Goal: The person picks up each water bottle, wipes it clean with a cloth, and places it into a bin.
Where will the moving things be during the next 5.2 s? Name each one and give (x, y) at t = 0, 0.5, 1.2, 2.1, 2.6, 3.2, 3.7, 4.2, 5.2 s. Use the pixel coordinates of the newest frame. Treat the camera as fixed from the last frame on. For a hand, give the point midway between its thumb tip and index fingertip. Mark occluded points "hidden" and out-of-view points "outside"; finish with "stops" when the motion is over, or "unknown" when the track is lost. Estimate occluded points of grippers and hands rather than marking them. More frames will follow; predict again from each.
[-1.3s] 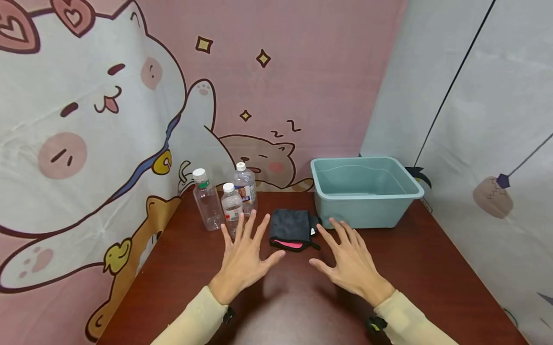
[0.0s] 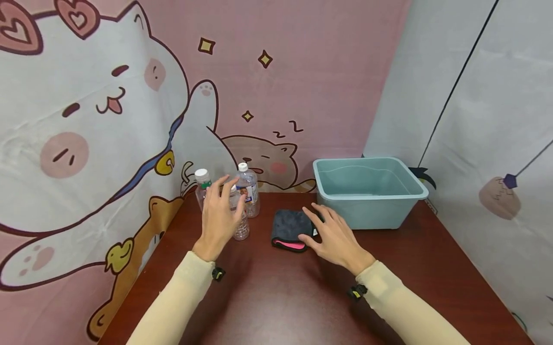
small clear bottle with red and white label: (236, 213) (236, 213) (237, 211) (237, 211) (238, 213) (244, 218) (254, 223) (266, 230) (287, 241)
dark gray and pink cloth: (292, 229) (292, 229) (292, 229) (289, 230) (289, 232) (294, 233) (299, 236) (307, 237) (309, 233)
left hand: (247, 187) (239, 183) (238, 188) (238, 189) (239, 190) (246, 195) (257, 200) (271, 207) (294, 220)
right hand: (308, 223) (302, 215) (295, 217) (289, 228) (292, 232) (298, 229) (304, 233) (311, 233) (311, 226)

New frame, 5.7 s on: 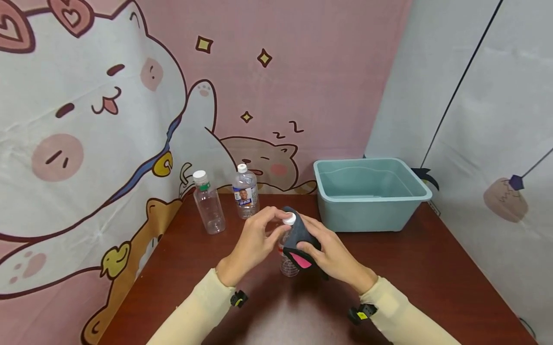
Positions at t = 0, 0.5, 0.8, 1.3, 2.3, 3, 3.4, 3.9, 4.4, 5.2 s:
dark gray and pink cloth: (302, 241) (304, 245) (308, 253) (310, 267) (307, 270) (300, 247) (299, 247) (305, 252) (312, 268) (316, 275)
right hand: (301, 232) (304, 238) (305, 248) (310, 264) (306, 253) (307, 225) (304, 228) (305, 239) (308, 260) (309, 266)

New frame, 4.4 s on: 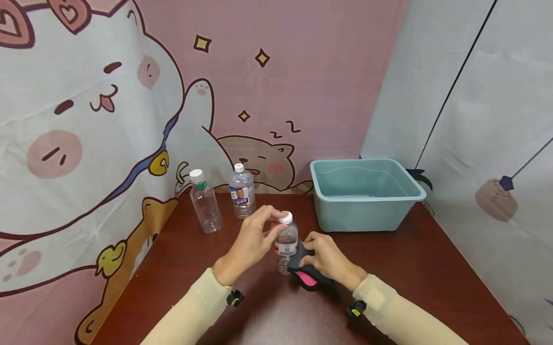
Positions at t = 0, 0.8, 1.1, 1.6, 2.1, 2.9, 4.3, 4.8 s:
dark gray and pink cloth: (308, 267) (311, 274) (311, 268) (309, 253) (305, 241) (310, 248) (312, 272) (312, 259)
right hand: (304, 259) (305, 265) (304, 254) (304, 240) (301, 227) (305, 235) (306, 264) (305, 247)

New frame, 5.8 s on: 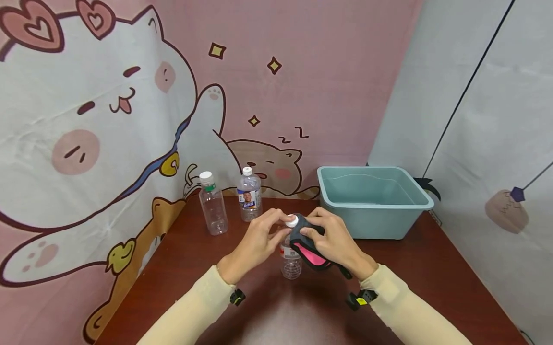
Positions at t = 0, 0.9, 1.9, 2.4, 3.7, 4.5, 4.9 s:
dark gray and pink cloth: (312, 242) (316, 241) (323, 240) (317, 239) (314, 264) (313, 272) (313, 267)
right hand: (305, 228) (313, 226) (322, 225) (316, 224) (309, 254) (308, 262) (309, 252)

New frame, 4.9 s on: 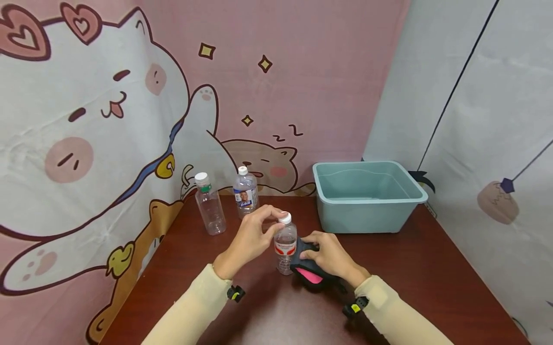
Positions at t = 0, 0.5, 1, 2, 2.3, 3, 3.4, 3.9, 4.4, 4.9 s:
dark gray and pink cloth: (310, 264) (307, 249) (302, 236) (308, 245) (310, 259) (310, 271) (311, 270) (310, 258) (305, 240) (303, 239)
right hand: (305, 249) (305, 234) (298, 221) (305, 233) (305, 248) (304, 262) (306, 258) (305, 244) (301, 226) (299, 225)

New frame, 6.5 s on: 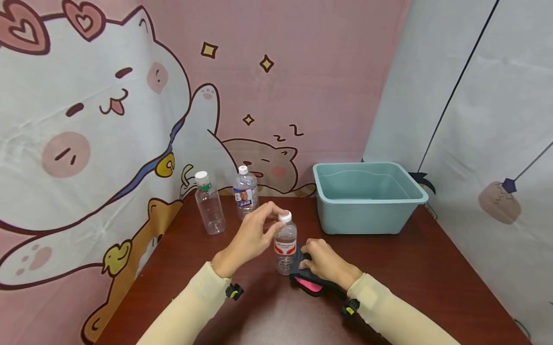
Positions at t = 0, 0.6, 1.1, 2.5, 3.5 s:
dark gray and pink cloth: (309, 270) (309, 271) (310, 256) (311, 243) (321, 244)
right hand: (306, 264) (305, 262) (305, 244) (307, 228) (320, 229)

